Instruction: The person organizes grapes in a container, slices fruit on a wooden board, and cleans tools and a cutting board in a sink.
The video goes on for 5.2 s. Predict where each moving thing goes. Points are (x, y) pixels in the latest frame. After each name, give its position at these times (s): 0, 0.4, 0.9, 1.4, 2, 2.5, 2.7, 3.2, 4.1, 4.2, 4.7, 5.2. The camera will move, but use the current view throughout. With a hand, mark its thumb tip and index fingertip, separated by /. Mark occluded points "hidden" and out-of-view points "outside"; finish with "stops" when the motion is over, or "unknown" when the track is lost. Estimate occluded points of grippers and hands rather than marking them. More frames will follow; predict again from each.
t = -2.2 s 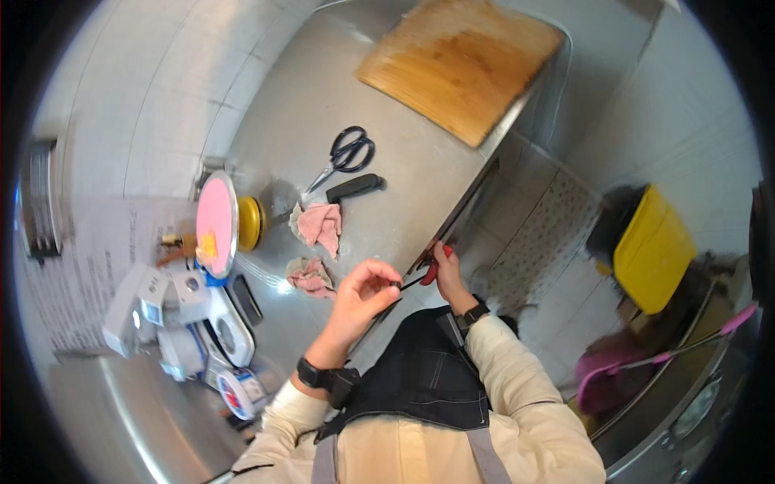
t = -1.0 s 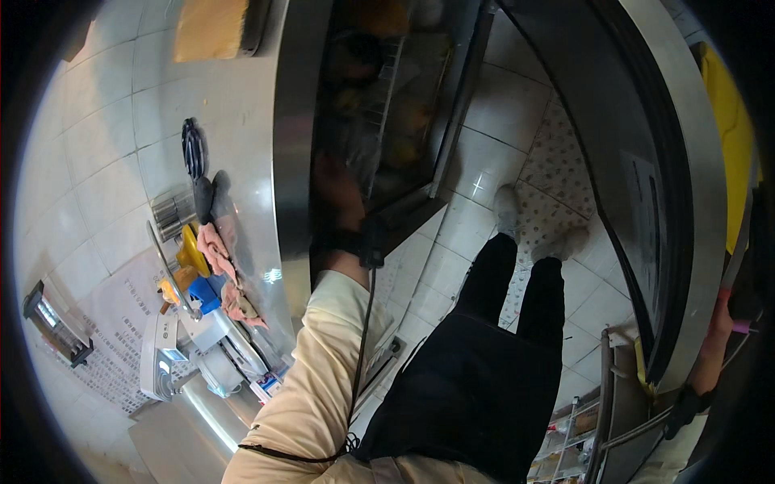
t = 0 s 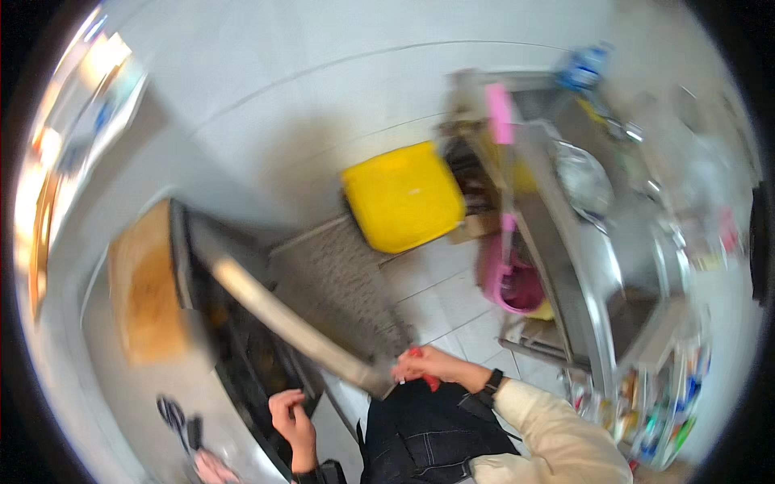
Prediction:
red-handled knife: (412, 351) (530, 328) (520, 288) (609, 273) (523, 209) (183, 368) (161, 399) (175, 408) (209, 427) (196, 419) (275, 413) (561, 273)
black-handled scissors: (176, 421) (176, 421) (176, 421) (176, 421) (176, 421) (176, 421) (176, 421) (176, 421) (204, 427) (204, 429) (322, 442) (595, 316)
long black-handled knife: (196, 445) (196, 445) (196, 445) (196, 445) (196, 445) (196, 445) (196, 445) (196, 445) (195, 451) (181, 447) (225, 397) (594, 247)
stainless steel fridge door: (303, 315) (262, 336) (198, 274) stops
left hand: (297, 403)/(300, 397) (315, 404)/(315, 398) (269, 389)/(270, 380) (418, 241)/(415, 216) (281, 335)/(263, 326) (281, 464)/(277, 458) (303, 478)/(300, 474) outside outside/(272, 481) (262, 483)/(256, 471) (309, 422)/(302, 392) (573, 280)/(571, 276)
right hand: (402, 358)/(396, 368) (521, 351)/(521, 345) (521, 315)/(526, 322) (597, 301)/(593, 303) (534, 241)/(532, 240) (222, 365)/(215, 358) (181, 384)/(171, 384) (180, 383)/(171, 386) (218, 413)/(203, 403) (219, 413)/(204, 400) (316, 435)/(327, 411) (569, 322)/(594, 298)

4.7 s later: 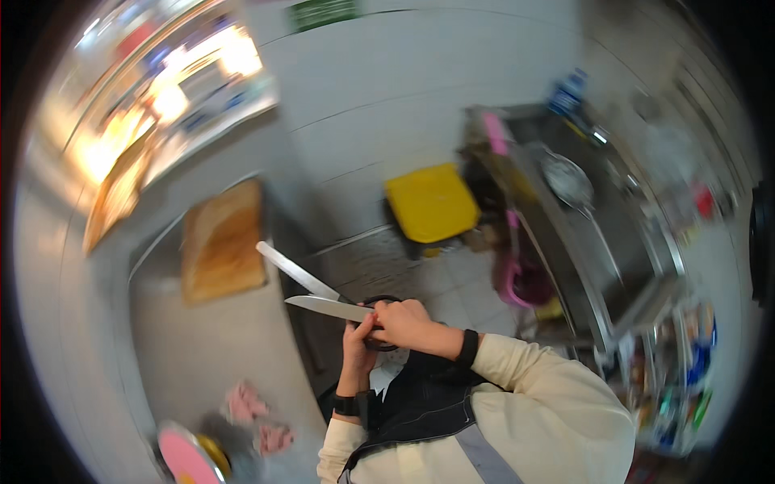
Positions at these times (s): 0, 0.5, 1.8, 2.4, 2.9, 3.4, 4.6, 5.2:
red-handled knife: (344, 311) (540, 227) (571, 169) (572, 168) (572, 168) (575, 166) (593, 171) (587, 195)
black-handled scissors: (380, 324) (576, 252) (591, 169) (591, 169) (589, 170) (591, 169) (588, 165) (516, 114)
long black-handled knife: (315, 283) (562, 202) (576, 137) (578, 136) (577, 136) (580, 135) (575, 136) (528, 126)
left hand: (371, 315)/(365, 303) (552, 236)/(552, 236) (580, 171)/(578, 174) (581, 169)/(579, 173) (581, 168)/(580, 174) (585, 169)/(583, 172) (585, 166)/(579, 165) (513, 133)/(513, 126)
right hand: (372, 332)/(384, 312) (553, 263)/(569, 247) (602, 151)/(607, 145) (598, 155)/(595, 148) (593, 155)/(589, 151) (597, 161)/(591, 153) (605, 195)/(611, 192) (595, 217)/(598, 217)

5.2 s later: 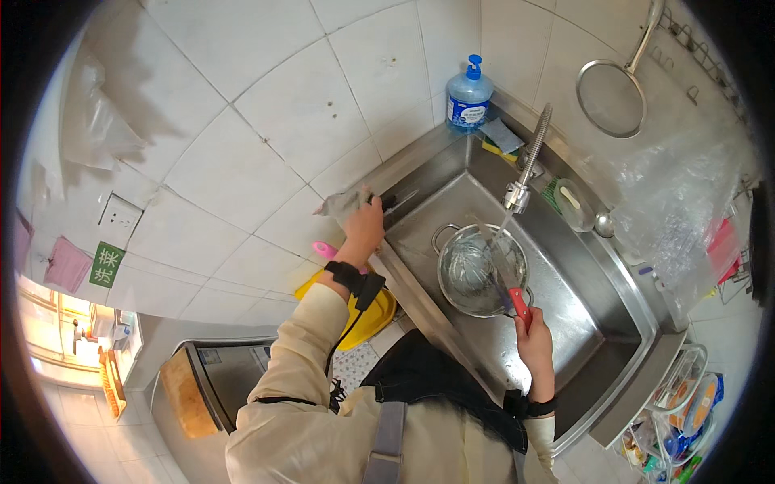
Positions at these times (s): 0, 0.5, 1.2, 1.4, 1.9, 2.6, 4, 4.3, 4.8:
red-handled knife: (507, 281) (513, 285) (508, 258) (509, 258) (523, 266) (521, 269) (589, 415) (586, 424) (583, 422)
black-handled scissors: (361, 203) (335, 216) (349, 217) (349, 217) (349, 217) (349, 217) (367, 233) (369, 227) (374, 188)
long black-handled knife: (390, 206) (381, 178) (373, 180) stops
left hand: (378, 218)/(375, 207) (354, 206)/(348, 191) (474, 237)/(482, 234) (507, 248)/(513, 251) (509, 246)/(513, 245) (481, 228)/(486, 220) (356, 198)/(355, 191) (356, 192)/(357, 182) (356, 160)/(348, 157)
right hand: (519, 318)/(529, 311) (523, 327)/(532, 319) (508, 291)/(520, 287) (510, 294)/(523, 288) (519, 303)/(532, 297) (508, 300)/(519, 298) (556, 442)/(564, 444) (554, 445)/(560, 449) (554, 445)/(571, 449)

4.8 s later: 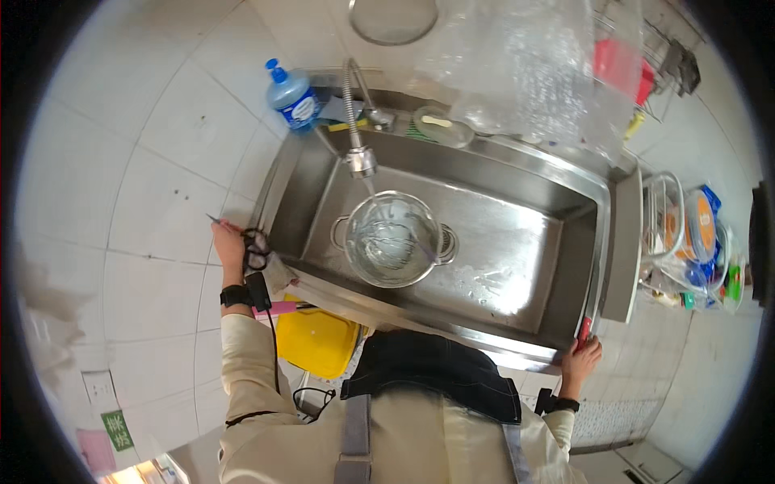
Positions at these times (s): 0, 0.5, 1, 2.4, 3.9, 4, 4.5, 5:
black-handled scissors: (246, 242) (410, 227) (404, 224) (408, 230) (408, 227) (408, 226) (410, 221) (400, 222)
left hand: (232, 221)/(226, 222) (377, 197)/(389, 196) (393, 203)/(402, 203) (387, 198)/(400, 197) (382, 205)/(390, 197) (382, 204)/(389, 194) (368, 200)/(383, 192) (384, 195)/(394, 195)
right hand: (577, 342)/(597, 335) (448, 245)/(449, 221) (420, 237)/(422, 214) (420, 248)/(424, 219) (415, 244)/(427, 216) (415, 245)/(427, 218) (418, 240)/(433, 214) (408, 240)/(418, 214)

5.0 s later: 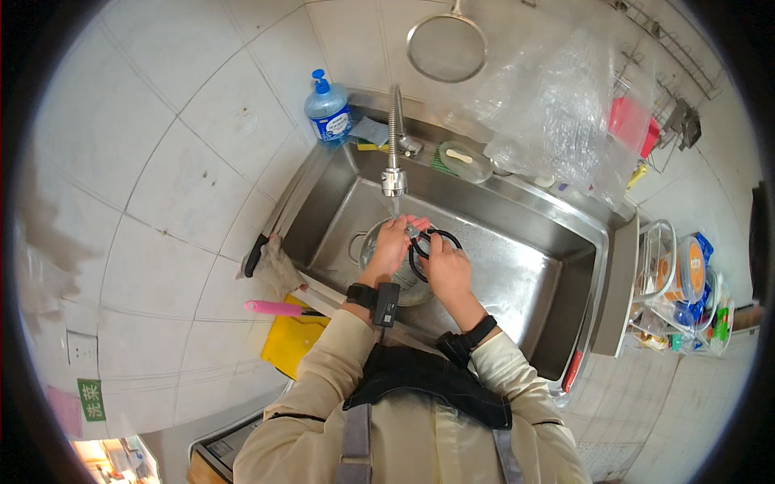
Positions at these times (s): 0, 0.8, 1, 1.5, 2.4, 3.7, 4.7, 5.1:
black-handled scissors: (421, 241) (599, 299) (602, 280) (595, 280) stops
long black-handled knife: (271, 224) (271, 224) (271, 224) (271, 224) (272, 219) (410, 227) (415, 237) (426, 256)
left hand: (405, 216)/(414, 217) (369, 234)/(384, 226) (366, 228)/(377, 222) (289, 238)/(286, 231) (260, 246)/(247, 233) (398, 217)/(400, 216) (397, 222)/(403, 223) (369, 211)/(372, 209)
right hand: (423, 261)/(435, 238) (580, 299)/(592, 304) (588, 281)/(598, 286) (594, 285)/(600, 294) (568, 318)/(570, 300) (451, 273)/(451, 273) (458, 285)/(460, 284) (478, 306)/(477, 307)

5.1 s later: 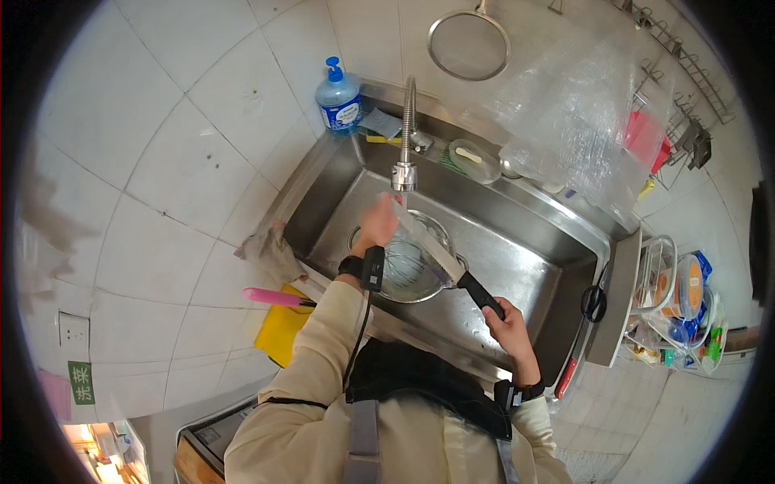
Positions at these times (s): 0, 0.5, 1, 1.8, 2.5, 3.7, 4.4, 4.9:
long black-handled knife: (441, 253) (451, 251) (438, 236) (405, 205) (449, 256) (459, 261) (451, 248) (403, 230)
left hand: (386, 202)/(389, 201) (407, 211)/(405, 209) (438, 231)/(444, 223) (392, 190)/(401, 193) (407, 203)/(409, 199) (417, 218)/(418, 213) (452, 253)/(458, 245) (416, 242)/(425, 243)
right hand: (485, 309)/(484, 310) (487, 306)/(486, 306) (473, 281)/(481, 261) (489, 305)/(498, 283) (493, 321)/(500, 300) (502, 329)/(511, 307) (489, 304)/(497, 282) (478, 266)/(471, 256)

